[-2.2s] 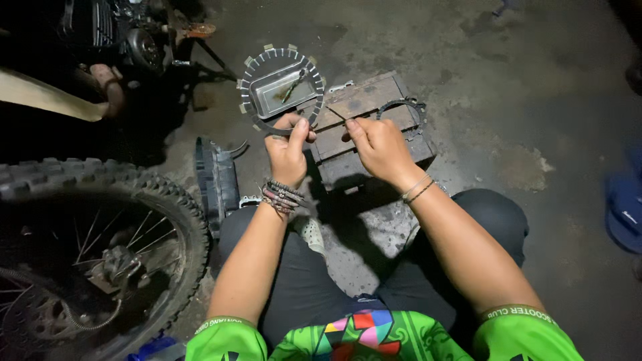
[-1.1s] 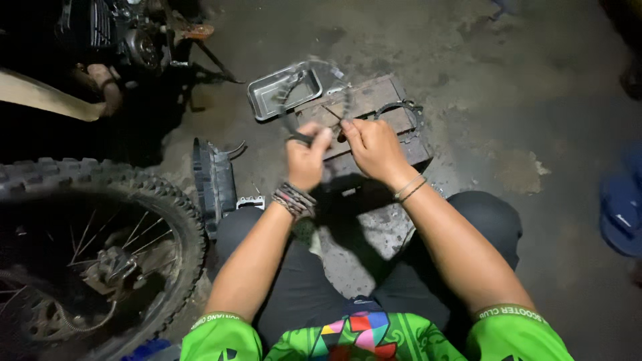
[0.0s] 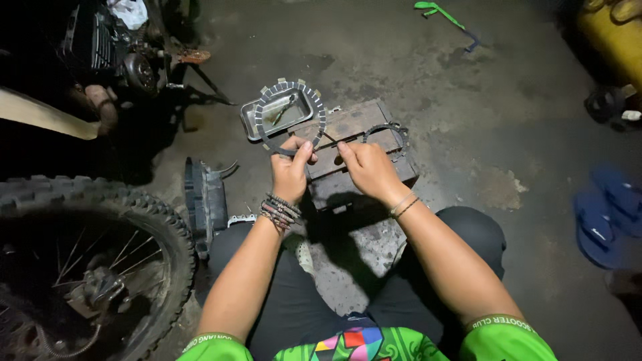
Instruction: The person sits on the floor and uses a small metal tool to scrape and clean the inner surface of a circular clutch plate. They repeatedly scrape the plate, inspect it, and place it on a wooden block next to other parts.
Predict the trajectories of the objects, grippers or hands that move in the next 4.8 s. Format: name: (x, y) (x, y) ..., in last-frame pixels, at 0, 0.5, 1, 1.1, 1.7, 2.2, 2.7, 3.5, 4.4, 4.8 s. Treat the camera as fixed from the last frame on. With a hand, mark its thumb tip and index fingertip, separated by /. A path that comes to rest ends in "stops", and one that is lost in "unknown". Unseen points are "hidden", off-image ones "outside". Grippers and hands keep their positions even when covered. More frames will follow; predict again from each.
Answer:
toothed clutch plate ring: (291, 118) (314, 124) (256, 111) (270, 113) (322, 131) (300, 121) (294, 123) (328, 179) (322, 174) (317, 173)
rusty hacksaw blade: (369, 165) (367, 163) (367, 163) (365, 163) (374, 159) (378, 159) (362, 168) (385, 165) (394, 164) (394, 164)
left hand: (309, 141)/(314, 152) (324, 148)/(326, 157) (280, 133)/(285, 141) (293, 135)/(298, 144) (327, 156)/(331, 161) (310, 143)/(314, 159) (310, 144)/(318, 156) (330, 157)/(326, 155) (315, 147)/(315, 151) (308, 145)/(309, 149)
right hand: (340, 144)/(347, 168) (338, 141)/(349, 167) (343, 142)/(346, 164) (338, 138)/(343, 158) (354, 126)/(358, 141) (360, 126)/(357, 159) (343, 131)/(333, 138) (338, 153)/(346, 163) (350, 149)/(355, 161) (349, 147)/(359, 165)

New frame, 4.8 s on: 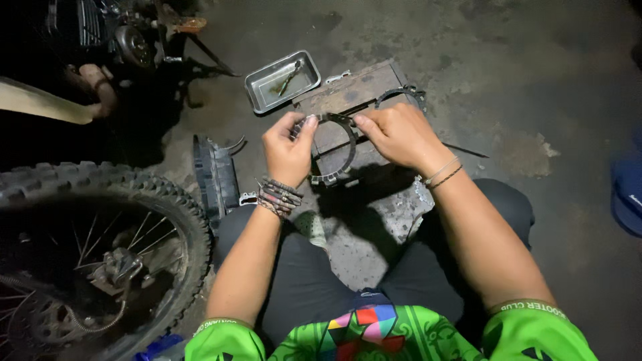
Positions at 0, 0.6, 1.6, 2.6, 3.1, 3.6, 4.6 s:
right hand: (356, 118)/(369, 138) (364, 115)/(372, 134) (353, 118)/(356, 122) (354, 116)/(354, 124) (357, 117)/(356, 118) (354, 120)/(355, 117) (350, 117)/(345, 118)

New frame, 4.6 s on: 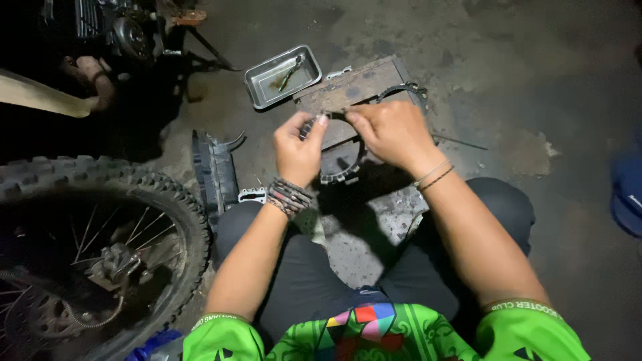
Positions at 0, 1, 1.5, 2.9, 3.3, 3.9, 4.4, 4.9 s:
toothed clutch plate ring: (332, 146) (324, 145) (320, 141) (315, 142) (319, 143) (313, 139) (327, 146) (310, 140)
rusty hacksaw blade: (403, 130) (403, 128) (407, 128) (415, 125) (404, 130) (412, 122) (402, 130) (417, 124)
left hand: (323, 116)/(322, 125) (312, 108)/(313, 119) (308, 108)/(308, 119) (302, 110)/(303, 120) (310, 113)/(311, 122) (299, 108)/(298, 115) (318, 113)/(318, 123) (296, 113)/(295, 117)
right hand: (352, 114)/(346, 114) (356, 115)/(352, 110) (359, 115)/(353, 111) (366, 112)/(362, 106) (356, 117)/(351, 111) (363, 111)/(367, 107) (351, 115)/(351, 119) (370, 103)/(378, 117)

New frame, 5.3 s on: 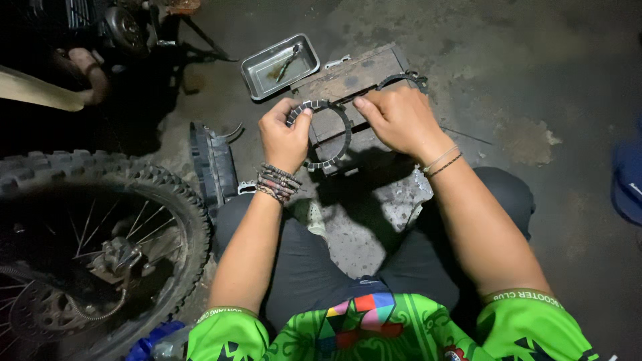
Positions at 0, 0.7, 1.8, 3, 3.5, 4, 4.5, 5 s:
toothed clutch plate ring: (318, 134) (305, 126) (327, 151) (319, 74) (294, 75) (303, 80) (304, 81) (267, 71)
rusty hacksaw blade: (409, 119) (414, 114) (392, 132) (378, 124) (384, 126) (386, 129) (383, 127) (388, 127)
left hand: (307, 110)/(308, 110) (288, 103)/(289, 104) (328, 125)/(328, 121) (325, 110)/(330, 120) (315, 102)/(327, 114) (323, 107)/(329, 117) (324, 110)/(328, 123) (293, 96)/(305, 108)
right hand: (358, 101)/(365, 114) (372, 93)/(382, 110) (347, 125)/(347, 131) (358, 94)/(357, 99) (362, 90)/(350, 106) (348, 103)/(353, 109) (344, 104)/(347, 106) (346, 103)/(349, 105)

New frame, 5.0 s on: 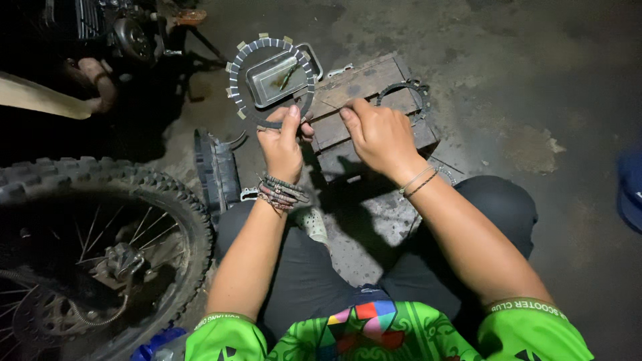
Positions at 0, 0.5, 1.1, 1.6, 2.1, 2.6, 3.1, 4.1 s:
toothed clutch plate ring: (271, 82) (285, 87) (277, 86) (264, 81) (282, 86) (242, 79) (269, 82) (244, 81)
left hand: (296, 106)/(307, 118) (312, 111)/(320, 124) (304, 112)/(311, 125) (292, 107)/(304, 116) (307, 111)/(317, 124) (273, 105)/(286, 113) (296, 108)/(308, 119) (272, 106)/(285, 113)

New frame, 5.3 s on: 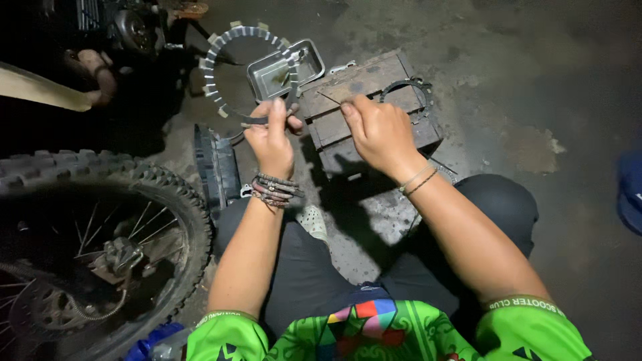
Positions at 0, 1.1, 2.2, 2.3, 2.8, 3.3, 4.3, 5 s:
toothed clutch plate ring: (251, 73) (272, 80) (338, 150) (342, 154) (333, 142) (323, 135) (331, 135) (336, 135)
rusty hacksaw blade: (386, 132) (403, 132) (393, 135) (394, 137) (379, 136) (367, 168) (368, 178) (369, 177)
left hand: (278, 99)/(289, 108) (296, 103)/(307, 114) (339, 121)/(334, 102) (336, 123)/(339, 121) (309, 111)/(312, 116) (304, 110)/(310, 110) (303, 112)/(310, 122) (305, 112)/(315, 121)
right hand: (346, 109)/(352, 115) (352, 112)/(356, 108) (347, 120)/(349, 122) (349, 123)/(350, 127) (368, 101)/(352, 98) (348, 135)/(334, 91) (341, 157)/(319, 117) (345, 154)/(322, 117)

